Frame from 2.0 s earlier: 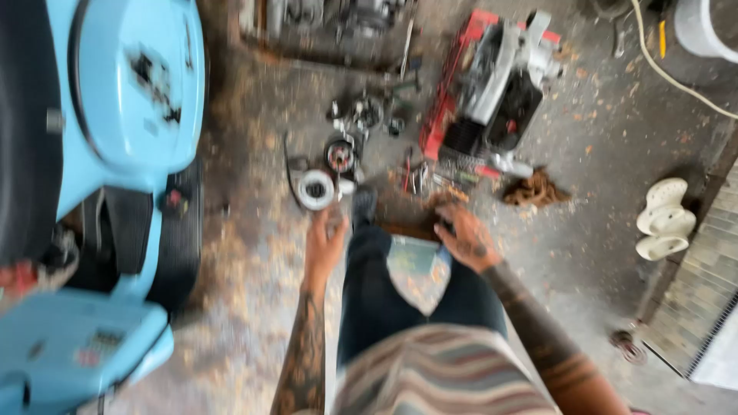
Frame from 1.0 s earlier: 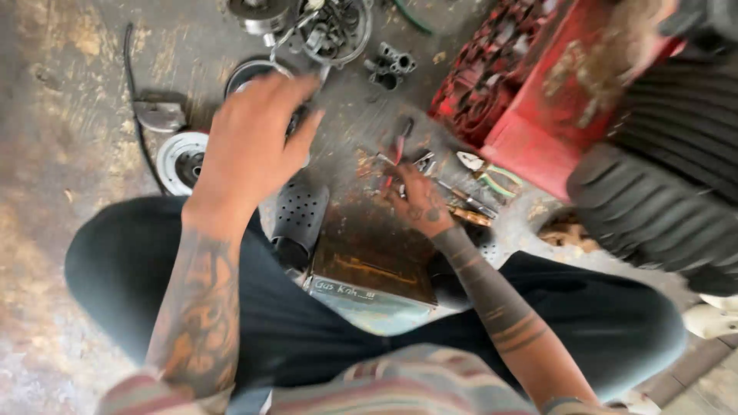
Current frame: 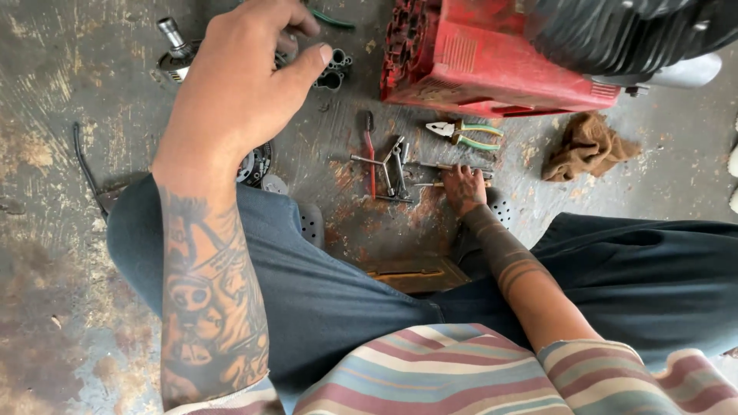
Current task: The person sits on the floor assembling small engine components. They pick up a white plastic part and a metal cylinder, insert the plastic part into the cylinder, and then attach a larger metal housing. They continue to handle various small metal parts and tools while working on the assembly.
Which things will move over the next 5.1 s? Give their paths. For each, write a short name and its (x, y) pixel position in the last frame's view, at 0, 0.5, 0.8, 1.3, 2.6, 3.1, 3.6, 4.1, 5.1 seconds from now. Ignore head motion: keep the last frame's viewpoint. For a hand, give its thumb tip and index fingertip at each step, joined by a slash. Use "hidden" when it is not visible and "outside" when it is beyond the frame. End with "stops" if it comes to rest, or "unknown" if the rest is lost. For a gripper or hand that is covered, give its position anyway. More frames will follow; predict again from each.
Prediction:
black-handled screwdriver: (482, 174) (450, 155) (446, 158) (440, 161) (448, 163) (452, 154) (448, 158) (434, 156) (470, 167)
left hand: (319, 58)/(309, 37) (320, 77)/(312, 61) (325, 88)/(315, 60) (330, 92)/(324, 60) (333, 113)/(321, 77) (333, 125)/(322, 87) (297, 141)/(284, 97) (312, 136)/(295, 96) (260, 139)/(245, 117)
right hand: (451, 182)/(451, 174) (451, 156)/(443, 142) (434, 174)/(436, 150) (442, 161)/(444, 152) (455, 158)/(455, 156) (461, 146)/(464, 145) (462, 155)/(463, 161) (438, 158)/(446, 152) (374, 150)/(374, 122)

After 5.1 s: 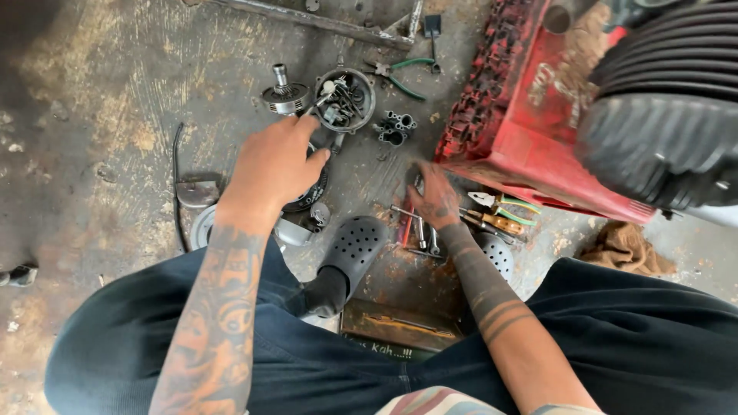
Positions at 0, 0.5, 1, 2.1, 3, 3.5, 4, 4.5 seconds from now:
grey metal carburetor float cover: hidden hidden (334, 93) (334, 93) (325, 92) (338, 92) (365, 104) (363, 156)
dark metal carburetor body: (394, 128) (391, 125) (390, 150) (392, 143) hidden hidden (380, 161) (380, 161)
left hand: (321, 155)/(311, 131) (313, 160)/(303, 138) (311, 158)/(305, 134) (308, 166)/(300, 144) (314, 174)/(305, 151) (313, 175)/(304, 152) (312, 171)/(307, 149) (366, 162)/(365, 126)
right hand: (411, 188)/(417, 162) (394, 153)/(409, 120) (414, 171)/(392, 138) (395, 168)/(404, 126) (348, 116)/(343, 113) (355, 112)/(350, 109) (385, 119)/(389, 111) (392, 141)/(393, 133)

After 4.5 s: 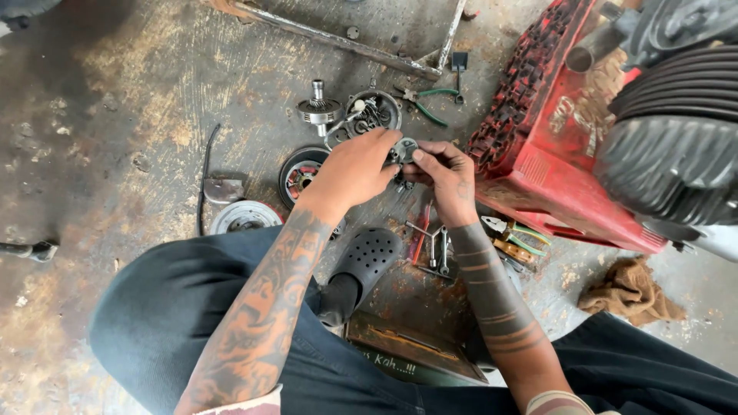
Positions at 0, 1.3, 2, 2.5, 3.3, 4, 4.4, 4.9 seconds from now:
white plastic carburetor float: (359, 106) (359, 106) (359, 106) (359, 106) (362, 98) (365, 91) (376, 91) (424, 157)
grey metal carburetor float cover: (404, 151) (396, 158) (395, 129) (306, 46) (329, 21) (318, 31) (296, 33) hidden
left hand: (394, 169)/(396, 136) (388, 169)/(396, 138) (404, 144)/(403, 123) (312, 79)/(313, 88) (320, 106)/(317, 109) (320, 100)/(313, 101) (327, 65)/(317, 60) (331, 47)/(341, 16)
right hand: (419, 153)/(420, 146) (418, 162)/(418, 148) (421, 153)/(411, 148) (407, 133)/(408, 130) (351, 101)/(360, 107) (365, 96)/(372, 91) (377, 103)/(386, 77) (416, 168)/(424, 120)

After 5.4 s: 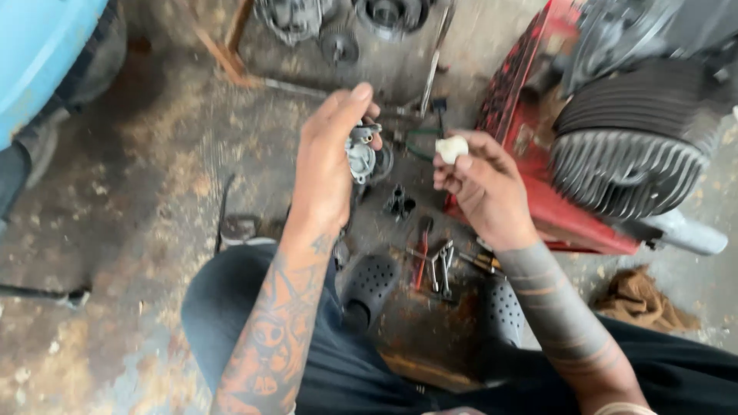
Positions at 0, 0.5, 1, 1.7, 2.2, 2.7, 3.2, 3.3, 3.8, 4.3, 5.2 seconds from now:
white plastic carburetor float: (451, 149) (379, 115) (320, 82) (320, 91) (322, 87) (316, 81) (313, 84) (312, 85) (312, 85) (314, 83) (320, 78)
grey metal carburetor float cover: (361, 153) (361, 158) (303, 138) (303, 142) (306, 145) (304, 144) (300, 146) (300, 146) (300, 146) (302, 146) (308, 144)
flat metal throttle slide: hidden hidden hidden hidden hidden (385, 142) (401, 131) (403, 130) (406, 127) (399, 143) hidden
left hand: (361, 98)/(376, 116) (397, 159)/(395, 130) (331, 121)/(324, 109) (328, 128)/(320, 117) (332, 130)/(322, 117) (330, 128)/(322, 116) (326, 129)/(319, 117) (326, 130)/(318, 117) (326, 130)/(318, 117) (329, 129)/(321, 116) (334, 131)/(328, 118)
right hand: (462, 159)/(450, 137) (414, 143)/(392, 149) (412, 153)/(415, 144) (405, 153)/(412, 140) (375, 159)/(370, 149) (381, 147)/(379, 141) (402, 138)/(402, 129) (405, 137)/(406, 129) (407, 134)/(409, 128) (405, 145)/(400, 138) (389, 145)/(389, 145)

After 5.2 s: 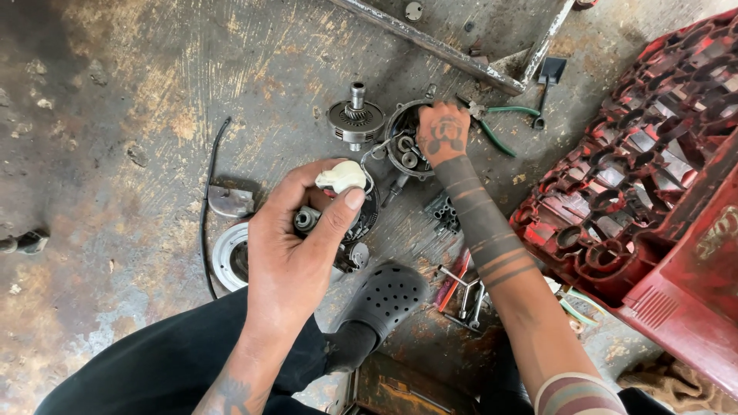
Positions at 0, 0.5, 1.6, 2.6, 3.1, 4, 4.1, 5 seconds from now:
white plastic carburetor float: (344, 176) (341, 177) hidden outside outside outside outside outside
grey metal carburetor float cover: (307, 219) (305, 220) outside outside outside outside outside outside
right hand: (429, 123)/(429, 122) (424, 117)/(427, 116) (656, 354)/(653, 336) outside outside unknown

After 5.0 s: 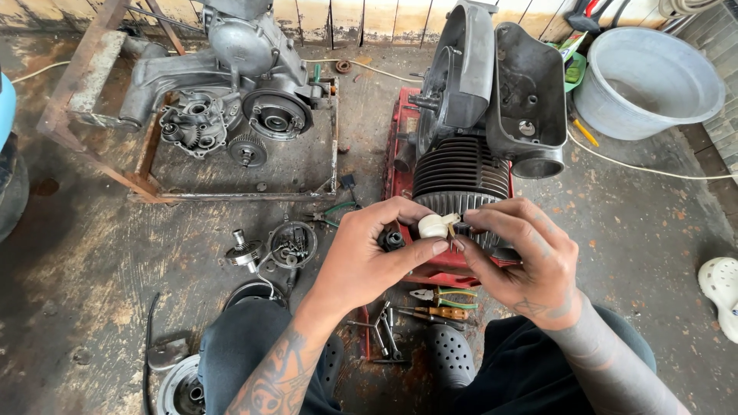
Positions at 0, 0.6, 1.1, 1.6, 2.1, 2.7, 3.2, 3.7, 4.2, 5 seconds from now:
white plastic carburetor float: (435, 226) (449, 240) (464, 227) (456, 234) (454, 239) (453, 243) (451, 244) (448, 244) (452, 251) (445, 262)
grey metal carburetor float cover: (393, 239) (401, 279) (402, 261) (407, 239) (419, 245) (425, 247) (426, 246) (424, 247) stops
small brass float needle: (451, 229) (461, 234) (473, 222) (461, 229) (450, 231) (448, 234) (445, 236) hidden hidden hidden
left hand: (443, 248)/(436, 221) (441, 246)/(453, 238) (413, 211)/(437, 218) (403, 226)/(418, 198) (417, 230)/(427, 201) (428, 234)/(436, 203) (436, 240)/(442, 209) (438, 236)/(441, 209) (442, 239)/(431, 228) (427, 247)/(422, 235)
right hand: (462, 235)/(466, 214) (449, 255)/(450, 232) (473, 234)/(475, 222) (467, 238)/(468, 226) (460, 244)/(464, 233) (455, 243)/(459, 232) (451, 248)/(456, 231) (450, 244)/(461, 235) (448, 251)/(459, 244) (440, 284)/(449, 248)

